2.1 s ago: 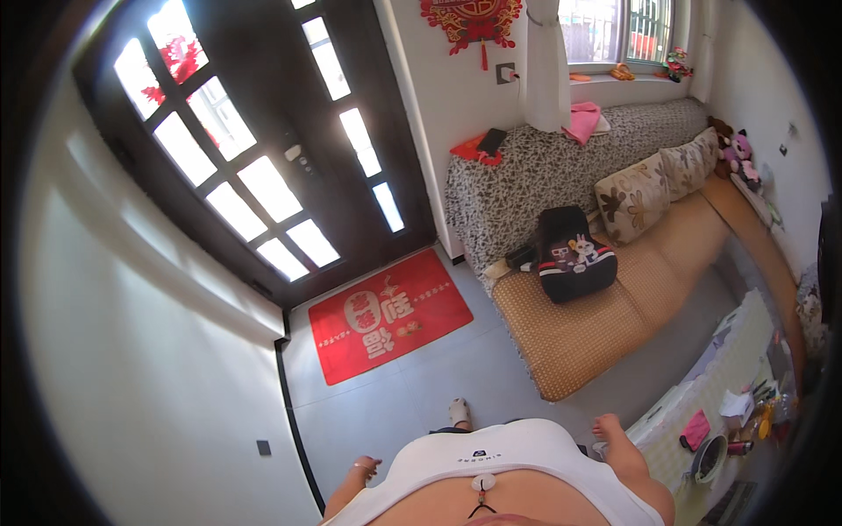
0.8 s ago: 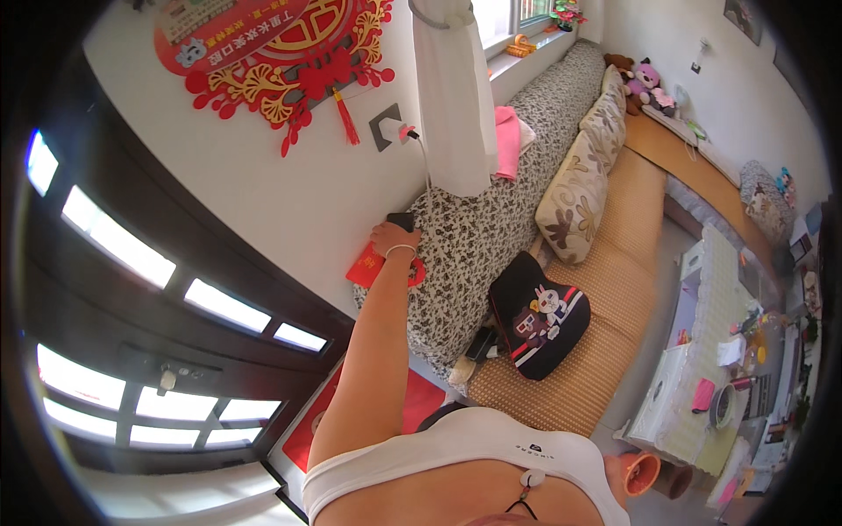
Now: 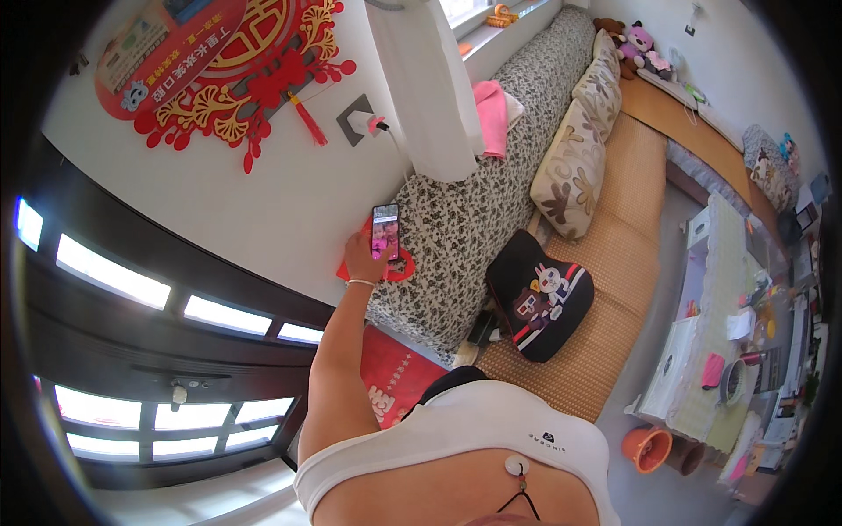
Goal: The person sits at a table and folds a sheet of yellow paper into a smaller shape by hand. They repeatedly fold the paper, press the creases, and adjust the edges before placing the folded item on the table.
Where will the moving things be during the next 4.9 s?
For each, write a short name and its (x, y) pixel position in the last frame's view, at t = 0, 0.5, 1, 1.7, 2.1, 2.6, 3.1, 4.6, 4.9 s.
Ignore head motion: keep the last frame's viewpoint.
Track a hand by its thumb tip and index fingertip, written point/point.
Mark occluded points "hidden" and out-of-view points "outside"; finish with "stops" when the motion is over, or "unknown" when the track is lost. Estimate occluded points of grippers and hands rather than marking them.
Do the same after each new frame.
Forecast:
left hand: (390, 248)/(369, 235) (400, 246)/(381, 233) (397, 228)/(371, 226) (416, 243)/(392, 222) (481, 351)/(490, 336) (474, 384)/(472, 378) (527, 409)/(525, 404) (631, 473)/(630, 464) (667, 462)/(667, 454)
right hand: (591, 449)/(587, 453) (580, 461)/(581, 462) (592, 448)/(589, 449) (573, 465)/(571, 465) (569, 473)/(567, 473) (541, 497)/(538, 497) outside outside outside

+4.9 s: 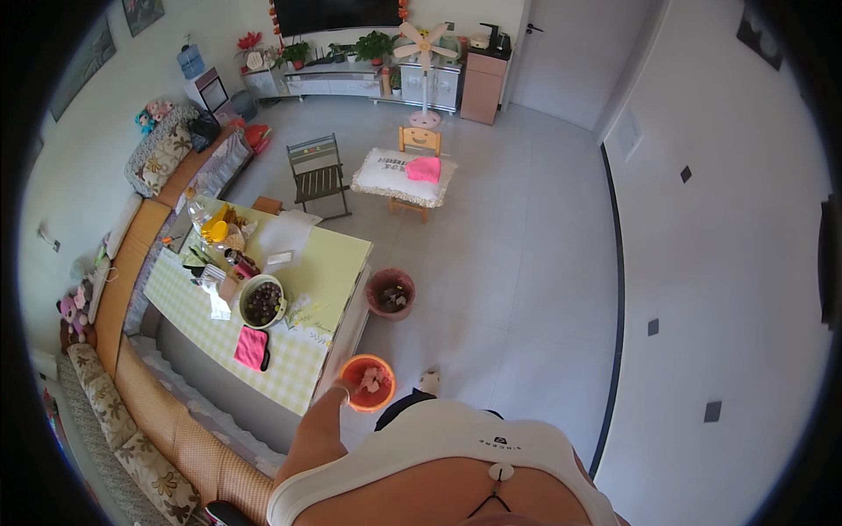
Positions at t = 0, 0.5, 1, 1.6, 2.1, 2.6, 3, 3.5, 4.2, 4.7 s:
left hand: (365, 389)/(359, 385) (387, 344)/(390, 344) (403, 343)/(401, 343) (374, 262)/(372, 266) (401, 265)/(400, 272) (402, 272)/(404, 279) (345, 269)/(349, 277) (396, 247)/(408, 254) (357, 210)/(368, 223) (345, 196)/(354, 201)
right hand: (546, 447)/(546, 447) (569, 386)/(567, 390) (573, 279)/(572, 283) (548, 249)/(548, 254) (500, 173)/(501, 177) (448, 164)/(449, 166) (416, 143)/(418, 145) (360, 151)/(362, 153) (303, 166)/(306, 168) (274, 183)/(277, 184)

